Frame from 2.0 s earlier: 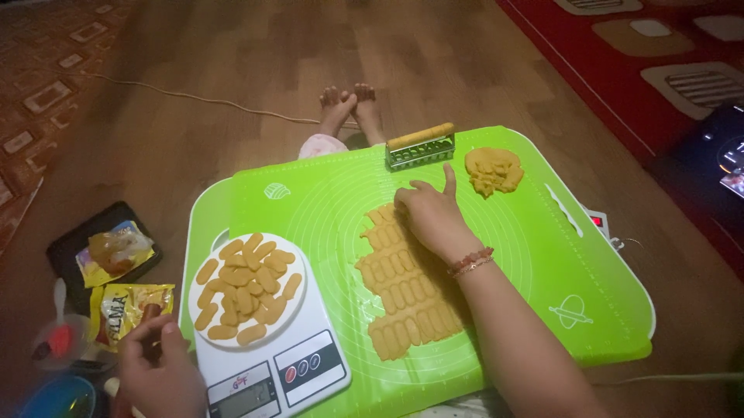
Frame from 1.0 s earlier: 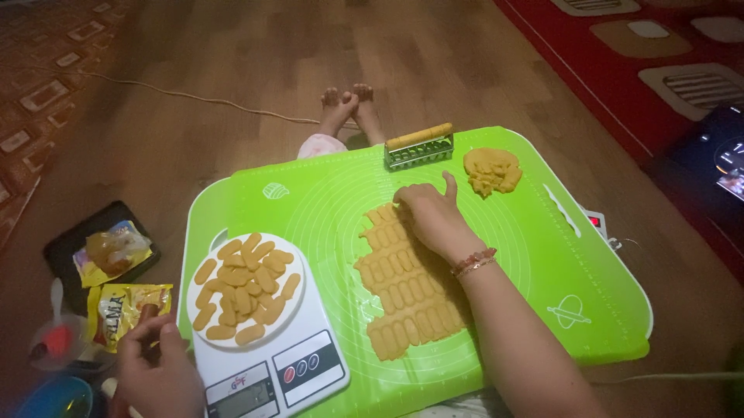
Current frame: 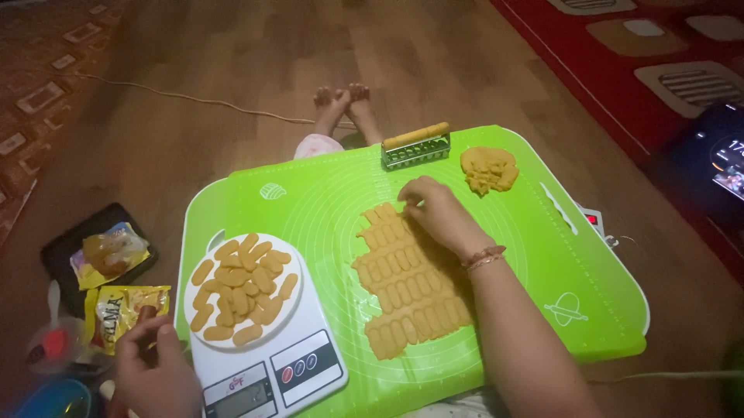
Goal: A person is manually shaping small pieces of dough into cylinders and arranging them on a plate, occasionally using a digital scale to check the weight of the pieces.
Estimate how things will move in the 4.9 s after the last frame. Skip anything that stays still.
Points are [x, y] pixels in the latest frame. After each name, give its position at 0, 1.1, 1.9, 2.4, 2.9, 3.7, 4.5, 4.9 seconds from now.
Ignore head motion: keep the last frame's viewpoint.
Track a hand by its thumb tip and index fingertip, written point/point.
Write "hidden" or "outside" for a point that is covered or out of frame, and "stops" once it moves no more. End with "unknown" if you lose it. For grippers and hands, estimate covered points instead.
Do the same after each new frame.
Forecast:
small oblong dough piece: hidden [411, 224] [411, 224] hidden hidden [401, 219] [380, 235] [356, 314]
small dough scrap: [409, 206] [502, 169] [488, 176] hidden hidden hidden hidden hidden
left hand: [167, 338]/[163, 325] [169, 329]/[165, 322] [170, 330]/[168, 322] [172, 331]/[172, 323] [171, 334]/[170, 325] [170, 337]/[171, 325] [240, 335]/[239, 309] [354, 340]/[355, 322]
right hand: [408, 211]/[402, 204] [507, 167]/[505, 154] [491, 181]/[488, 170] [423, 205]/[427, 175] [396, 212]/[390, 209] [391, 215]/[391, 209] [390, 238]/[380, 224] [369, 326]/[351, 307]

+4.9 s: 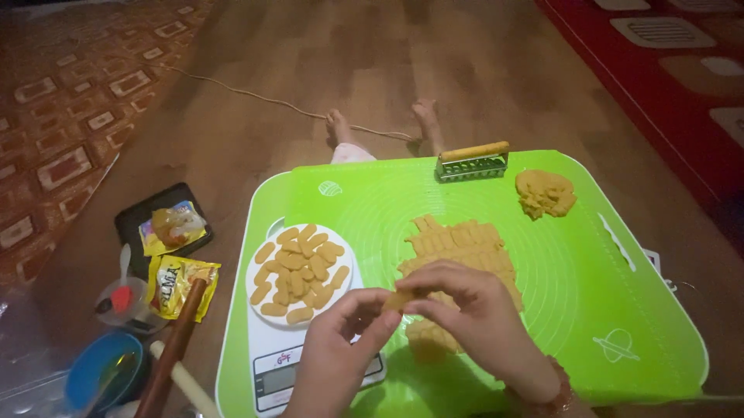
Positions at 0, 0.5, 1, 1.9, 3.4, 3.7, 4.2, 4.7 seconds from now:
small oblong dough piece: [398, 301] [422, 339] [420, 342] [417, 347] [412, 350] [417, 355] [415, 348] [410, 348]
left hand: [396, 322]/[397, 308] [401, 340]/[386, 294] [399, 342]/[385, 308] [409, 354]/[393, 311] [395, 348]/[395, 325] [416, 364]/[404, 338] [401, 350]/[394, 328] [396, 364]/[387, 332]
right hand: [413, 310]/[398, 290] [390, 351]/[382, 329] [397, 354]/[388, 330] [401, 364]/[397, 345] [417, 370]/[416, 348] [418, 382]/[409, 345] [418, 369]/[411, 345] [411, 364]/[407, 345]

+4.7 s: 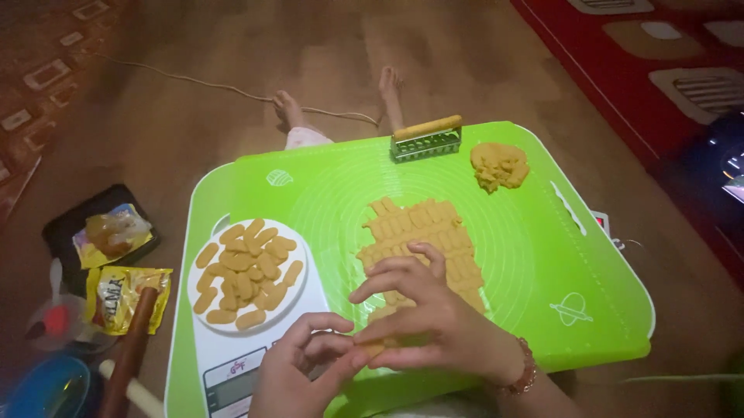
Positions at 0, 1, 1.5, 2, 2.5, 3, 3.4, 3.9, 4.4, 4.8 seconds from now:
small oblong dough piece: [372, 347] [203, 260] [218, 253] [217, 254] [217, 254] [217, 254] [217, 254] hidden hidden hidden
dough edge trimming: [382, 207] [382, 207] [382, 207] [382, 207] [382, 207] [382, 207] [382, 207] [382, 207] [367, 214] [370, 214]
left hand: [361, 364]/[350, 331] [207, 254]/[204, 239] [222, 248]/[223, 248] [170, 244]/[173, 246] [165, 261]/[165, 257] [169, 262]/[172, 256] [157, 259]/[170, 255] [256, 261]/[261, 249] [217, 284]/[222, 270] [215, 291]/[221, 275]
right hand: [369, 368]/[363, 349] [421, 303]/[407, 282] [421, 297]/[403, 281] [426, 202]/[419, 200] [395, 206]/[389, 207] [397, 208]/[395, 204] [404, 213]/[401, 208] [398, 207]/[393, 203] [365, 205]/[364, 222] [379, 214]/[371, 222]

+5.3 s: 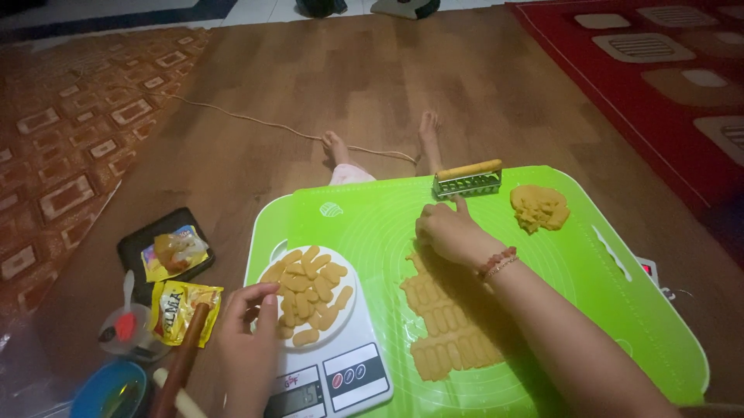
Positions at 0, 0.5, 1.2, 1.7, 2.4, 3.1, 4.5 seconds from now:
dough edge trimming: [420, 243] [434, 237] [416, 242] [441, 242] [520, 198] hidden hidden
left hand: [271, 303]/[277, 293] [295, 298]/[301, 285] [294, 306]/[301, 293] [290, 312]/[298, 300] [282, 314]/[289, 305] [278, 316]/[281, 302] [269, 323]/[273, 312]
right hand: [429, 238]/[425, 243] [434, 235]/[430, 222] [417, 246]/[416, 246] [448, 242]/[440, 246] [526, 204]/[511, 195] [479, 238]/[483, 242] [447, 244]/[444, 245]

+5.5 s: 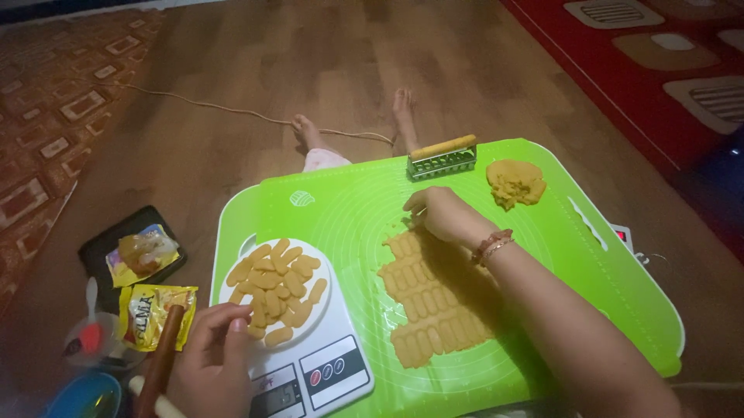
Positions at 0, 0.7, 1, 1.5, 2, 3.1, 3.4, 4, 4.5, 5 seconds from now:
clump of dough scraps: [410, 224] [407, 227] [401, 231] [394, 233] [386, 236] hidden hidden [379, 240] [382, 256] [386, 270]
right hand: [420, 222]/[408, 209] [417, 225]/[411, 214] [410, 224]/[401, 218] [401, 226]/[393, 215] [389, 226]/[385, 215] [369, 242]/[372, 250] [366, 251]/[364, 250] [382, 247]/[381, 251] [388, 272]/[378, 280] [412, 265]/[393, 278]

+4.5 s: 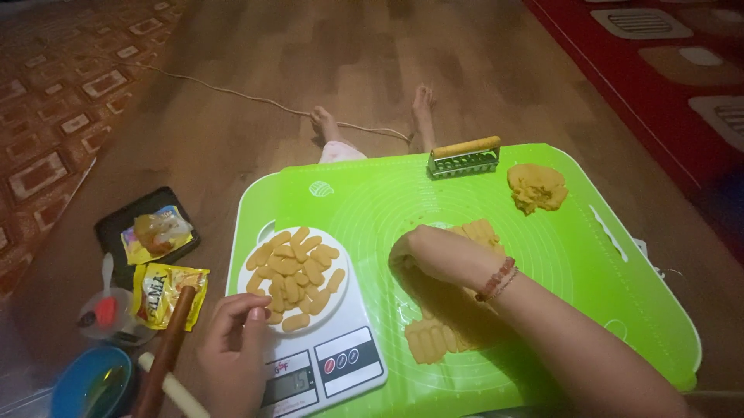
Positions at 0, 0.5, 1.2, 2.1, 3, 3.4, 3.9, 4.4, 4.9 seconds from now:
small oblong dough piece: hidden hidden [489, 228] [489, 228] [489, 228] [494, 226] [514, 233] [444, 296] [461, 341]
clump of dough scraps: [402, 248] [404, 263] [422, 242] [518, 190] hidden hidden hidden hidden hidden
left hand: [258, 318]/[266, 306] [260, 319]/[269, 307] [262, 319]/[269, 306] [264, 324]/[269, 315] [218, 319]/[217, 309] [221, 323]/[218, 310] [214, 332]/[210, 323] [427, 318]/[424, 293] [407, 348]/[413, 343]
right hand: [407, 265]/[396, 272] [430, 259]/[410, 271] [438, 246]/[424, 240] [520, 206]/[527, 208] [485, 224]/[479, 222] [489, 229]/[488, 228] [499, 240]/[494, 223] [449, 302]/[438, 287] [427, 373]/[425, 323]

